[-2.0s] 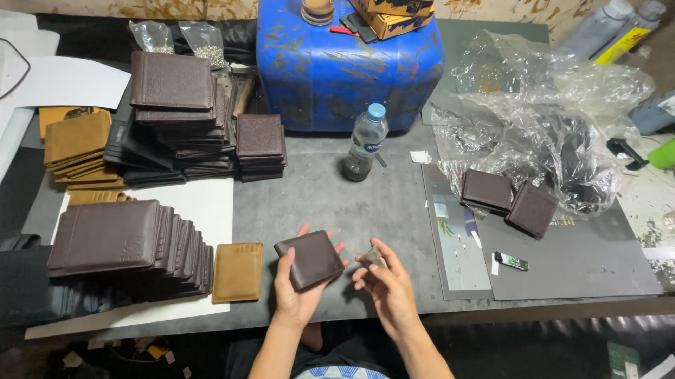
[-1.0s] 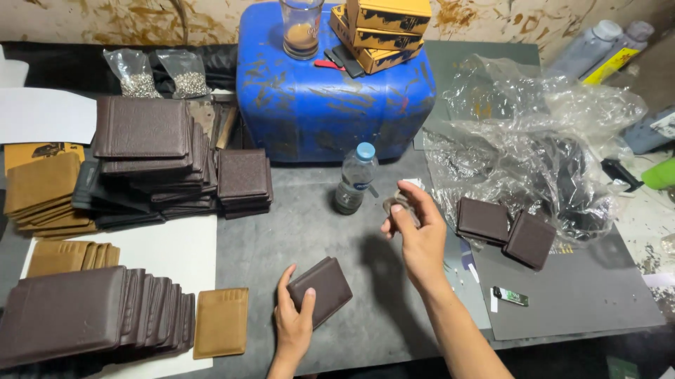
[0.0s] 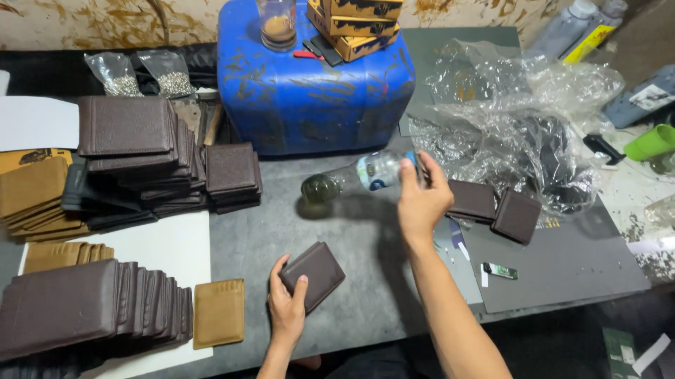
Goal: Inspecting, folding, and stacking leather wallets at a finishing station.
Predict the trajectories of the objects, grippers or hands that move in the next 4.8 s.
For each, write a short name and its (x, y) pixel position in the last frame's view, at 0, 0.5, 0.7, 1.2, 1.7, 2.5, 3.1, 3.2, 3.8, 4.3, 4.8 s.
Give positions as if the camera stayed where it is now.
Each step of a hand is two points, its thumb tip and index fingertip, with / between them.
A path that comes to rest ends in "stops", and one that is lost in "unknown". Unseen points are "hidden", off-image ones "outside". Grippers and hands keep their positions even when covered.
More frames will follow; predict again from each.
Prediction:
dark brown leather bifold wallet: (313, 276) (313, 280) (314, 280) (316, 279) (317, 278) (326, 287) (327, 286) (325, 286) (327, 284) (324, 287) (329, 278)
small grey-brown wiping cloth: hidden hidden hidden hidden (333, 135) (361, 278) (354, 276) (352, 276) hidden hidden hidden
clear plastic bottle with blue cap: (361, 176) (349, 232) (351, 226) (329, 169) stops
left hand: (302, 278)/(288, 257) (302, 281)/(289, 261) (302, 282)/(289, 261) (305, 280)/(293, 261) (306, 279)/(298, 262) (306, 300)/(298, 285) (315, 300)/(300, 285) (314, 300)/(299, 285) (310, 298)/(299, 284) (301, 298)/(300, 284) (302, 297)/(299, 283)
right hand: (408, 162)/(420, 153) (400, 253)/(395, 248) (410, 246)/(407, 242) (334, 154)/(333, 139) (340, 135)/(333, 126) (370, 280)/(367, 270) (353, 302)/(341, 292) (365, 286)/(355, 275) (343, 310)/(327, 298) (354, 274)/(345, 263) (321, 298)/(309, 289)

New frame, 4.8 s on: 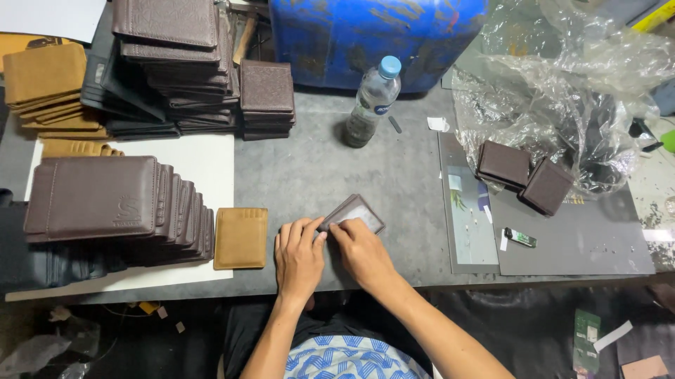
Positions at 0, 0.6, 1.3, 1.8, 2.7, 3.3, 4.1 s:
dark brown leather bifold wallet: (354, 219) (341, 229) (340, 232) (348, 230) (354, 257) (358, 237) (356, 238)
small grey-brown wiping cloth: hidden (353, 201) (340, 207) (357, 199) (389, 265) (393, 224) (375, 218)
left hand: (325, 234)/(323, 221) (324, 233)/(322, 220) (324, 234)/(322, 221) (325, 235)/(323, 222) (322, 237)/(328, 233) (328, 241)/(325, 249) (350, 208)/(353, 206)
right hand: (342, 238)/(331, 228) (362, 208)/(357, 200) (351, 213)/(342, 205) (364, 200)/(358, 193) (403, 258)/(394, 255) (407, 222)/(405, 215) (385, 231)/(379, 219)

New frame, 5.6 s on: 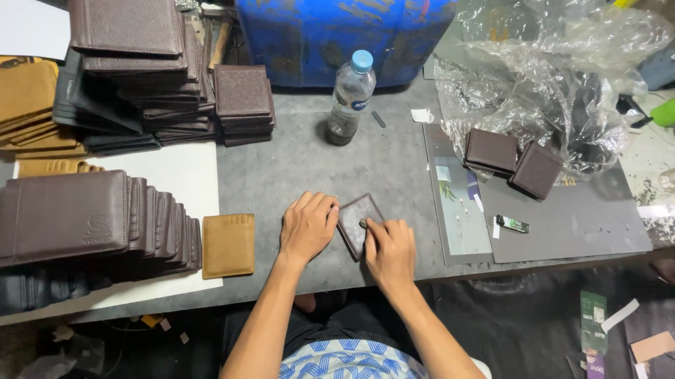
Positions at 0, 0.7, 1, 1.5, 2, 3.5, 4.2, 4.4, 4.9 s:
dark brown leather bifold wallet: (360, 223) (362, 229) (363, 228) (364, 223) (374, 175) (324, 243) (335, 258) (329, 251) (328, 246)
small grey-brown wiping cloth: (364, 223) (386, 233) (371, 237) (333, 241) (399, 197) (336, 281) (363, 241) (344, 252) (325, 279)
left hand: (338, 208)/(336, 209) (337, 210)/(335, 214) (337, 210)/(336, 212) (335, 210)/(335, 212) (338, 204)/(335, 196) (306, 234)/(305, 218) (284, 235)/(329, 213) (297, 237)/(314, 211) (304, 241)/(312, 208)
right hand: (371, 229)/(369, 223) (390, 242)/(390, 235) (375, 246)/(373, 238) (341, 249)/(337, 243) (403, 204)/(401, 198) (353, 283)/(342, 280) (371, 238)/(365, 231) (352, 260)/(345, 250) (334, 272)/(329, 266)

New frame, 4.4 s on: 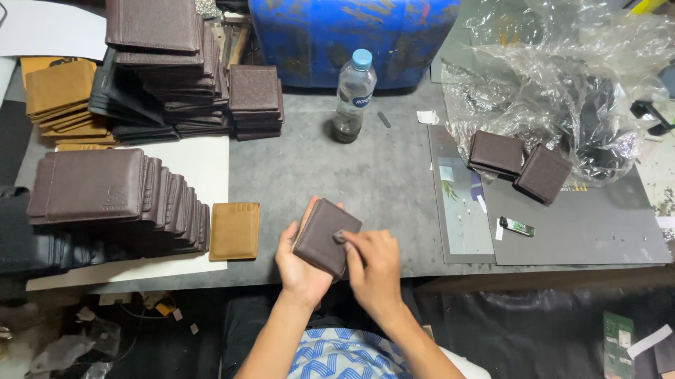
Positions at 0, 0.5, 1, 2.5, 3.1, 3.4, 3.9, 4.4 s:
dark brown leather bifold wallet: (326, 237) (325, 231) (329, 233) (333, 258) (324, 240) (323, 245) (323, 238) (329, 237)
small grey-brown wiping cloth: (340, 237) (318, 258) (316, 272) (342, 224) (328, 272) (337, 254) (318, 272) (365, 248)
left hand: (296, 221)/(315, 199) (302, 225)/(313, 196) (306, 227)/(313, 200) (314, 229)/(344, 209) (299, 232)/(314, 202) (298, 235)/(315, 203) (290, 228)/(314, 200) (303, 228)/(320, 194)
right hand: (347, 245)/(340, 235) (327, 253)/(322, 246) (333, 272)/(323, 265) (353, 224)/(347, 218) (334, 273)/(332, 267) (345, 259)/(340, 254) (326, 276)/(323, 271) (381, 248)/(371, 246)

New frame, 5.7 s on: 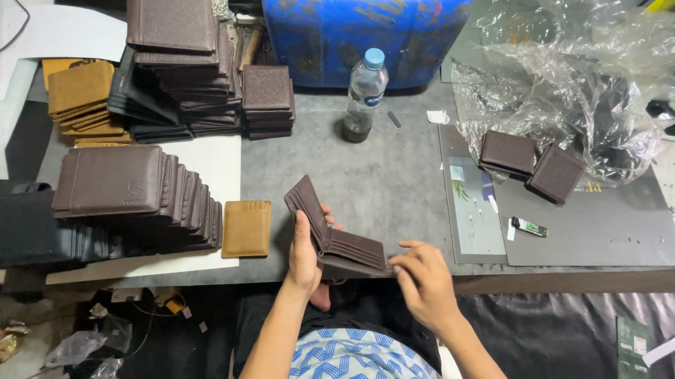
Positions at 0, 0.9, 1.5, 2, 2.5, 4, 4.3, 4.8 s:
dark brown leather bifold wallet: (331, 240) (338, 228) (332, 227) (329, 230) (325, 220) (320, 235) (323, 230) (324, 231)
small grey-brown wiping cloth: hidden (350, 252) (346, 247) (376, 242) (400, 237) hidden (344, 261) hidden
left hand: (297, 214)/(326, 211) (329, 244)/(307, 193) (333, 264)/(293, 198) (358, 282)/(319, 209) (343, 241)/(301, 211) (330, 264)/(296, 230) (325, 259)/(296, 230) (324, 260)/(305, 226)
right hand: (398, 267)/(392, 262) (363, 257)/(353, 248) (353, 256)/(344, 255) (375, 240)/(369, 233) (410, 234)/(408, 222) (308, 216)/(306, 218) (348, 262)/(349, 259) (344, 255)/(338, 249)

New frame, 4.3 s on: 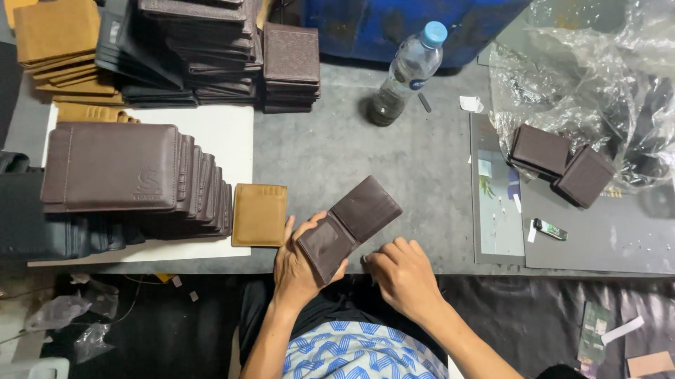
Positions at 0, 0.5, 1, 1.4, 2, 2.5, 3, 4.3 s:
dark brown leather bifold wallet: (347, 227) (347, 228) (376, 215) (351, 221) (352, 221) (346, 225) (344, 227) (343, 219)
small grey-brown wiping cloth: (366, 261) hidden hidden hidden hidden hidden hidden (396, 260)
left hand: (347, 258)/(319, 226) (345, 259)/(327, 221) (394, 256)/(381, 216) (354, 250)/(332, 208) (353, 256)/(325, 211) (350, 257)/(327, 215) (347, 256)/(325, 215) (351, 248)/(312, 211)
right hand: (372, 263)/(371, 259) (366, 254)/(360, 248) (364, 222)/(371, 216) (378, 211)/(378, 200) (345, 239)/(341, 229) (339, 216)/(342, 219) (381, 203)/(381, 202) (398, 264)/(394, 257)

